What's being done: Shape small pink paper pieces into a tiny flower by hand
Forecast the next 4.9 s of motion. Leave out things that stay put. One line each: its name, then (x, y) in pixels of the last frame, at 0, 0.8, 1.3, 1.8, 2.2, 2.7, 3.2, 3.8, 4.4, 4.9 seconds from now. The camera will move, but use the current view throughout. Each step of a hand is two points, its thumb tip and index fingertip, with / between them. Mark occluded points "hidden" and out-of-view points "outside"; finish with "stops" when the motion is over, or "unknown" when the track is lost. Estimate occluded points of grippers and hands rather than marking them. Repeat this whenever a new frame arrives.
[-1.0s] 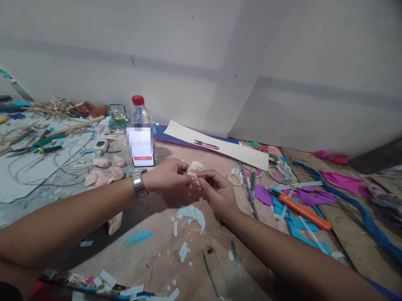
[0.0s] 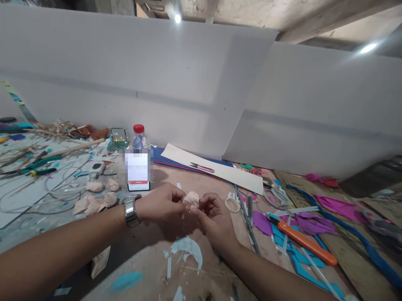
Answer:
small pink paper flower: (192, 200) (192, 200) (192, 200) (192, 200) (195, 205) (193, 209) (190, 210) (192, 211) stops
left hand: (194, 210)/(183, 217) (194, 210)/(185, 217) (192, 206)/(182, 215) (193, 207)/(183, 214) (195, 208)/(186, 213) (193, 212)/(183, 213) (192, 209)/(186, 210) (192, 206)/(186, 210) stops
right hand: (192, 208)/(201, 203) (192, 205)/(201, 198) (192, 206)/(197, 195) (191, 207)/(198, 195) (188, 214)/(190, 198) (187, 212)/(191, 202) (185, 211)/(188, 210) (192, 206)/(195, 204) stops

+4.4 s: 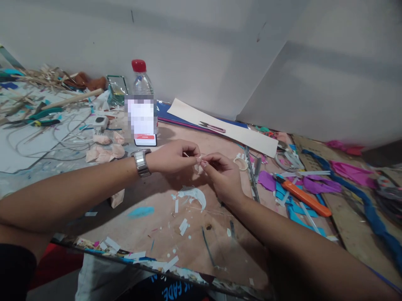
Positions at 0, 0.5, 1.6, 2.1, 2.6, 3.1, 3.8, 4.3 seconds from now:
left hand: (202, 160)/(197, 164) (204, 159)/(199, 163) (200, 157)/(204, 161) (202, 159)/(199, 164) (206, 163)/(198, 167) (201, 162)/(196, 164) (203, 169)/(198, 167) (203, 172)/(198, 174)
right hand: (200, 162)/(202, 161) (203, 161)/(205, 159) (203, 159)/(207, 154) (203, 159)/(204, 158) (201, 160)/(202, 161) (199, 161)/(201, 162) (201, 160)/(202, 156) (199, 162)/(199, 160)

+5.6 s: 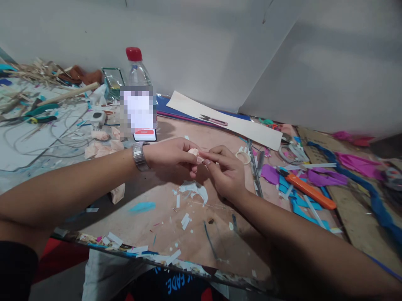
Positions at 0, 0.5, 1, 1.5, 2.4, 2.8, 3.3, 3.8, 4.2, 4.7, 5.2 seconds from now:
left hand: (203, 165)/(199, 167) (202, 152)/(201, 161) (202, 171)/(201, 166) (205, 166)/(204, 168) (210, 166)/(206, 151) (210, 158)/(207, 149) (208, 154)/(206, 151) (207, 149)/(207, 154) (207, 149)/(208, 153) (208, 155)/(207, 154) (209, 147)/(206, 154)
right hand: (206, 160)/(198, 152) (199, 163)/(194, 153) (201, 161)/(194, 153) (202, 159)/(198, 154) (205, 155)/(205, 155) (207, 153)/(207, 153) (204, 158)/(203, 152) (205, 156)/(204, 154) (204, 156)/(201, 151) stops

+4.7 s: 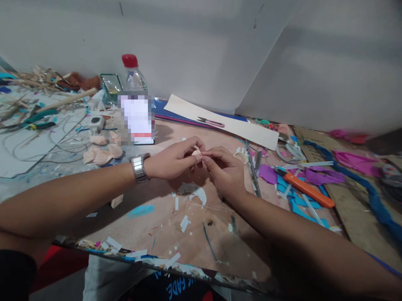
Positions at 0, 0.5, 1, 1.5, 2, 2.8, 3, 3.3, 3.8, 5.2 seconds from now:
small pink paper flower: (197, 155) (196, 154) (196, 153) (196, 154) (196, 153) (196, 153) (198, 152) (199, 150) (201, 150) (209, 152)
right hand: (203, 157)/(200, 154) (200, 159)/(198, 154) (199, 161)/(198, 152) (199, 161)/(199, 157) (202, 158)/(200, 157) (201, 156)/(203, 156) (202, 154)/(206, 154) (202, 154)/(203, 151) (202, 155)/(203, 155) (211, 151)/(209, 144)

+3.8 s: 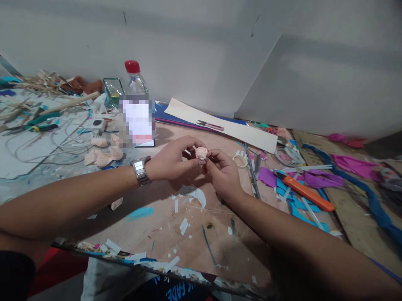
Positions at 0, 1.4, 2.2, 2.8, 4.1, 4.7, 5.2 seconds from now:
small pink paper flower: (201, 153) (208, 155) (209, 156) stops
left hand: (204, 161)/(207, 154) (204, 154)/(201, 154) (204, 156)/(200, 157) (205, 157)/(200, 157) (201, 158)/(201, 157) (200, 159)/(197, 159) (202, 158)/(199, 164)
right hand: (202, 158)/(203, 158) (210, 154)/(209, 147) (204, 157)/(204, 150) (205, 157)/(206, 151) (200, 159)/(203, 156) stops

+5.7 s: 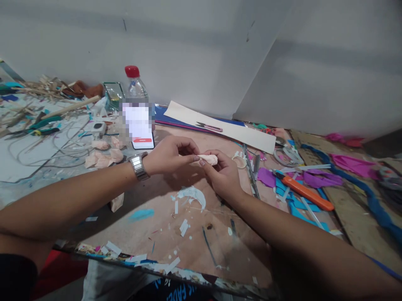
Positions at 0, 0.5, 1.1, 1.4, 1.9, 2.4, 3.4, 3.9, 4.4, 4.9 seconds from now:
small pink paper flower: (209, 159) (209, 160) (209, 160) (209, 159) (209, 161) (207, 160) (210, 159) (210, 160) (207, 160) (179, 147)
left hand: (201, 159)/(198, 157) (199, 160)/(197, 160) (201, 160)/(198, 160) (202, 161)/(201, 155) (201, 160)/(201, 159) (200, 159)/(198, 158) (201, 159)/(200, 158) (200, 158)/(201, 158) (200, 157)/(200, 158) (207, 248)/(189, 228)
right hand: (199, 160)/(201, 157) (199, 160)/(201, 158) (198, 161)/(200, 158) (198, 161)/(200, 159) (199, 162)/(199, 162) (196, 164)/(201, 152) (199, 162)/(203, 155) (198, 164)/(203, 155) (200, 159)/(205, 155) (169, 153)/(174, 146)

